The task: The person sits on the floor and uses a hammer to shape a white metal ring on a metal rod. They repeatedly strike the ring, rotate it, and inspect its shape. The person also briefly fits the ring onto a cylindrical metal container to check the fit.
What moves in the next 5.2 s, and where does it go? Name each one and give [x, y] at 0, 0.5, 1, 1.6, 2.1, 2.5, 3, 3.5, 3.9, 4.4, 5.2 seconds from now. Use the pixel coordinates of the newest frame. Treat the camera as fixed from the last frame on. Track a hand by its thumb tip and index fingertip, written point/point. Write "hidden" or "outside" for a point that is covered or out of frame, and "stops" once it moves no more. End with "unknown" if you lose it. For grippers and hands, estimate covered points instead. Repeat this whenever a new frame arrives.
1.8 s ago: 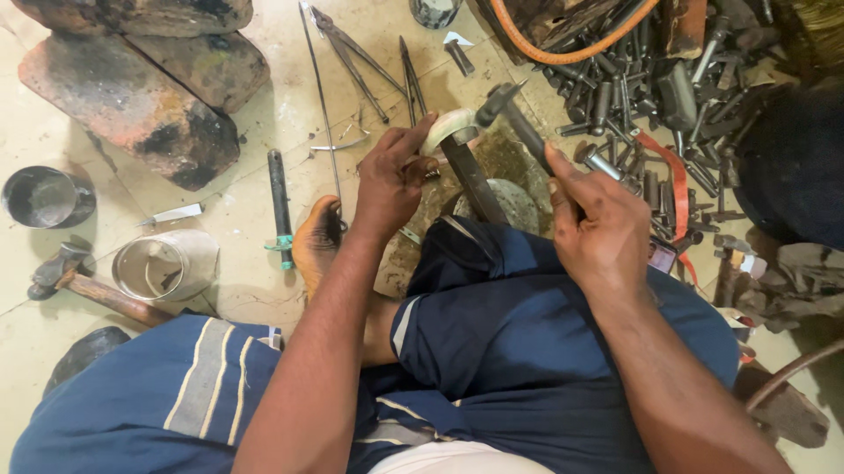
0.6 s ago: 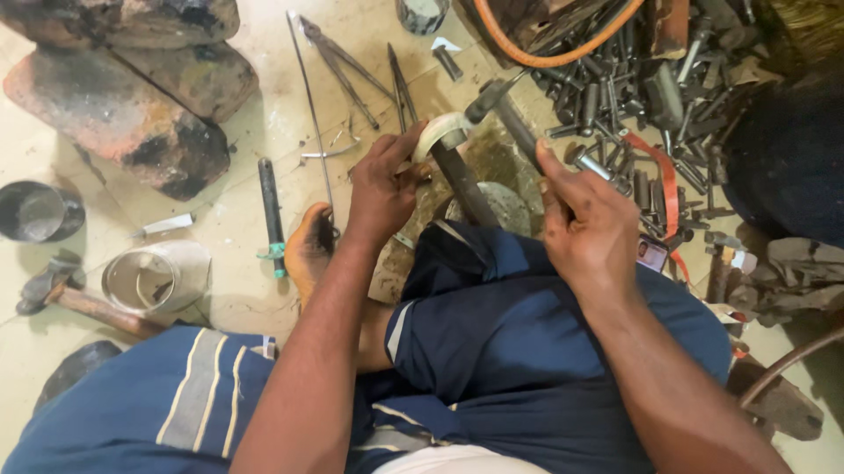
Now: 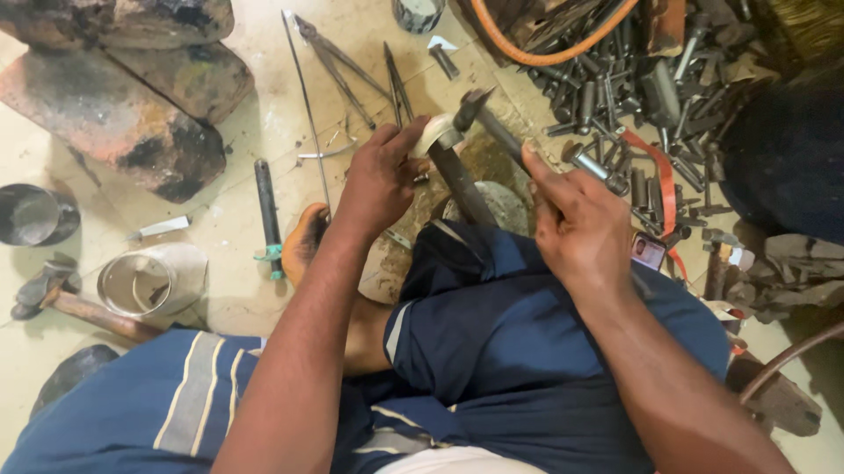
left hand: [421, 166]/[427, 116] [416, 165]/[428, 112] [424, 159]/[434, 113] [427, 151]/[433, 131] [434, 170]/[422, 84] [421, 171]/[425, 119] [429, 162]/[436, 106] [434, 157]/[442, 105] [434, 150]/[443, 118] [431, 179]/[417, 104] [421, 170]/[433, 107]

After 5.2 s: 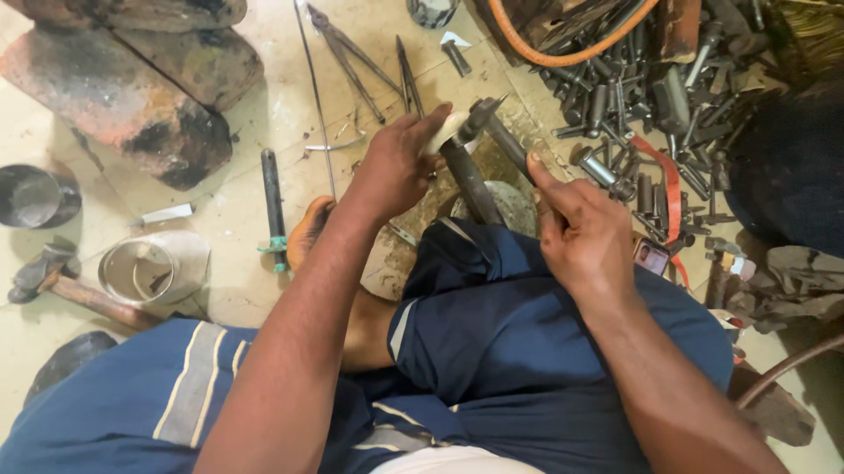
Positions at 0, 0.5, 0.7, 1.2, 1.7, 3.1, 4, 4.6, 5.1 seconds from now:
small dark-handled hammer: [513, 149] [519, 144] [516, 148] [511, 150] [537, 133] [514, 149] [526, 137] [526, 144] [536, 136]
left hand: [430, 166]/[446, 103] [448, 157]/[455, 100] [450, 154]/[458, 104] [440, 158]/[456, 105] [429, 173]/[442, 105] [442, 157]/[450, 122] [426, 166]/[441, 105] [438, 159]/[456, 99] [442, 159]/[461, 104]
right hand: [545, 200]/[531, 159] [551, 196]/[538, 157] [553, 200]/[535, 161] [541, 200]/[529, 159] [559, 184]/[561, 145] [549, 203]/[535, 163] [553, 190]/[547, 153] [556, 194]/[544, 154] [555, 186]/[558, 149]

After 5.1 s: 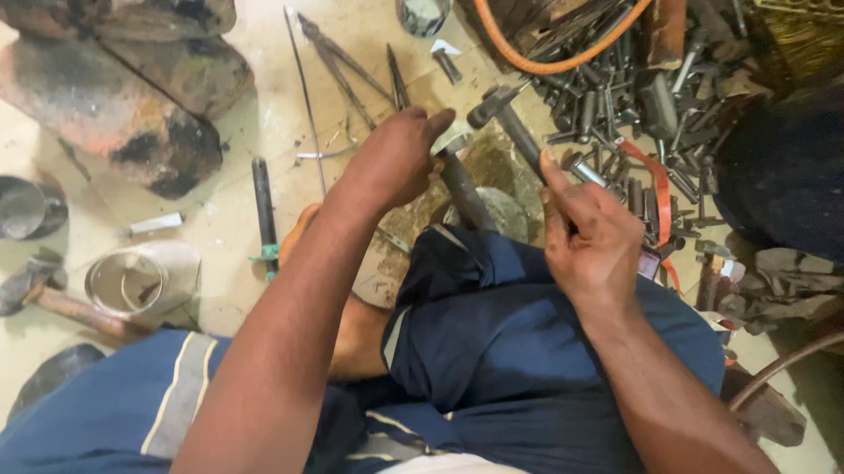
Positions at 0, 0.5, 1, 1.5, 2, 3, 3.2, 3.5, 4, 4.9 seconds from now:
white metal ring: [450, 138] [451, 136] [436, 142] [447, 140] [448, 137] [437, 142] [438, 142] [445, 142] [442, 142] [405, 96]
small dark-handled hammer: [525, 142] [504, 156] [507, 158] [531, 138] [523, 143] [503, 161] [508, 157] [525, 145] [511, 150] [543, 156]
left hand: [433, 165]/[451, 111] [430, 155]/[447, 127] [430, 181]/[433, 104] [433, 176]/[439, 118] [441, 168]/[449, 113] [435, 182]/[437, 106] [423, 180]/[429, 124] [425, 180]/[433, 123] [431, 174]/[438, 116] [394, 128]/[393, 67]
right hand: [545, 192]/[547, 155] [541, 210]/[524, 169] [540, 203]/[525, 167] [552, 191]/[553, 152] [548, 196]/[545, 162] [534, 209]/[519, 171] [537, 205]/[532, 166] [547, 194]/[547, 156] [547, 203]/[532, 160] [551, 168]/[543, 139]

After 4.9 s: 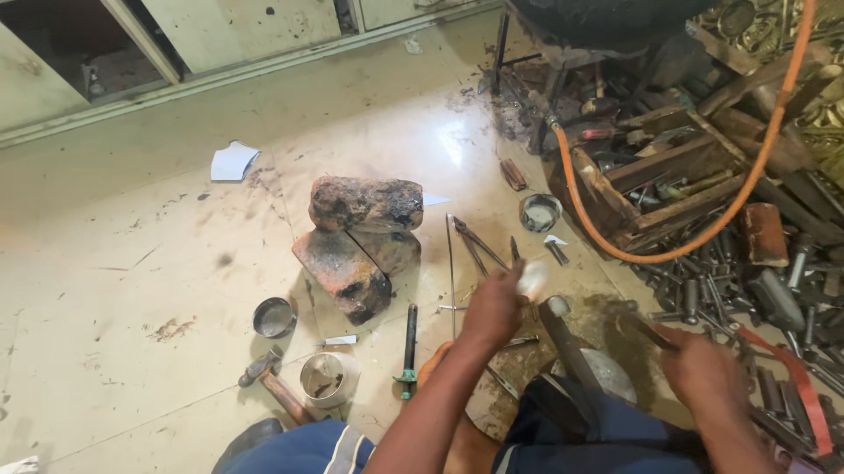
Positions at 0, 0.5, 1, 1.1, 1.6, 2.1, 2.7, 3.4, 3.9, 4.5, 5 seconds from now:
white metal ring: [531, 279] [460, 386] [515, 450] [514, 468] outside outside outside outside outside outside outside
small dark-handled hammer: [658, 337] [647, 351] [636, 366] stops
cylindrical metal container: [328, 379] [328, 379] [328, 379] [328, 379] [328, 379] [342, 359] outside outside outside stops
left hand: [521, 300]/[524, 260] [453, 415]/[435, 357] [490, 469]/[483, 407] outside/[485, 423] outside [359, 395]/[318, 335] outside outside outside outside outside
right hand: [668, 350]/[657, 322] [653, 334]/[659, 306] [533, 434]/[505, 394] [529, 464]/[497, 419] outside/[495, 439] outside/[491, 457] outside/[542, 451] outside outside outside outside

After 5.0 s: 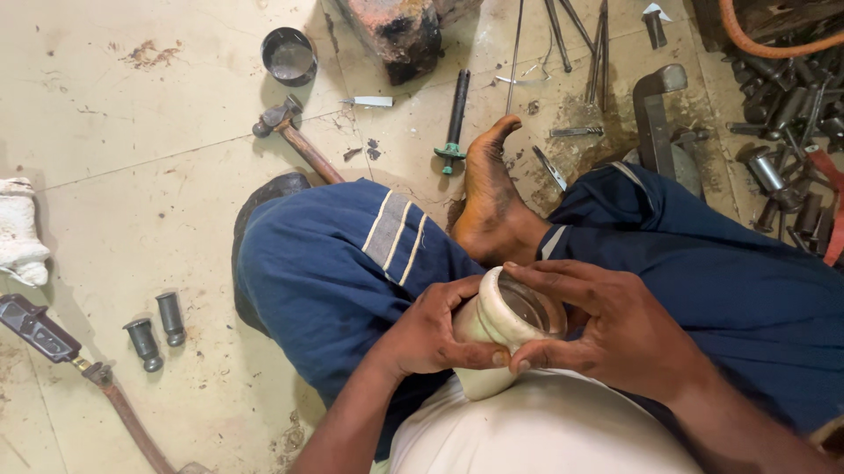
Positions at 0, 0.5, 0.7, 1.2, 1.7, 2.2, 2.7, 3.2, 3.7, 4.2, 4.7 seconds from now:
white metal ring: [521, 308] [508, 315] [507, 323] [512, 334] [510, 333] [511, 299] [503, 298] [498, 304] [491, 299] [504, 291] [564, 222]
cylindrical metal container: [491, 350] [489, 357] [488, 361] [491, 358] [491, 361] [494, 347] [492, 349] [489, 355] [484, 352] [491, 338] [547, 303]
left hand: [506, 364]/[517, 292] [493, 370]/[511, 293] [490, 380]/[508, 294] [489, 391]/[512, 300] [495, 386]/[509, 311] [498, 336]/[512, 299] [498, 337]/[508, 305] [494, 342]/[503, 311] [488, 347]/[494, 303] [494, 343]/[506, 292] [532, 286]/[564, 197]
right hand: [519, 372]/[507, 268] [551, 364]/[541, 255] [549, 369]/[544, 277] [541, 378]/[541, 299] [547, 376]/[550, 322] [554, 345]/[526, 274] [529, 325]/[489, 291] [519, 327]/[481, 298] [511, 324]/[473, 288] [577, 261]/[547, 227] [638, 303]/[668, 197]

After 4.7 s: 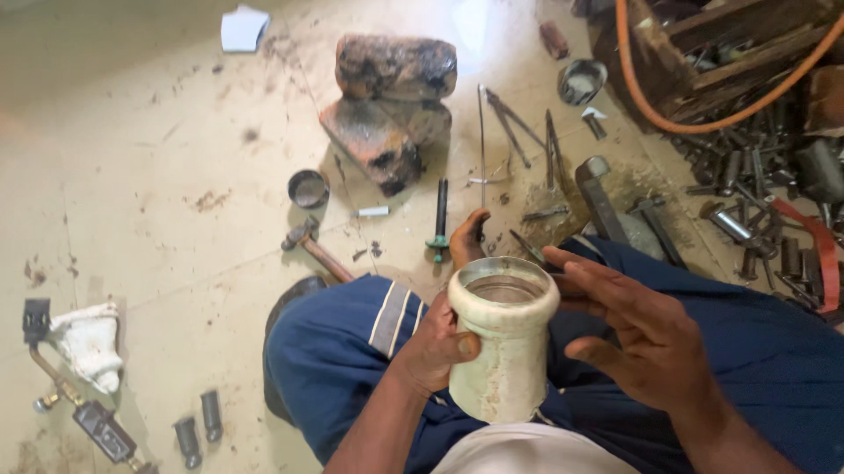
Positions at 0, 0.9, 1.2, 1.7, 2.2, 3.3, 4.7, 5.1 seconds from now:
white metal ring: [504, 292] [516, 271] [571, 256] [571, 263] [543, 285] [399, 329] outside outside
cylindrical metal container: [500, 361] [512, 350] [550, 343] [538, 354] [525, 365] [429, 400] [301, 470] hidden
left hand: [474, 345]/[511, 273] [494, 334]/[501, 233] [552, 330]/[564, 260] [547, 344]/[563, 262] [529, 363]/[544, 266] [381, 411]/[464, 274] outside/[413, 300] outside/[414, 333]
right hand: [571, 352]/[570, 264] [576, 300]/[567, 232] [625, 282]/[628, 222] [629, 284]/[634, 225] [603, 323]/[610, 237] [540, 339]/[537, 249] unknown

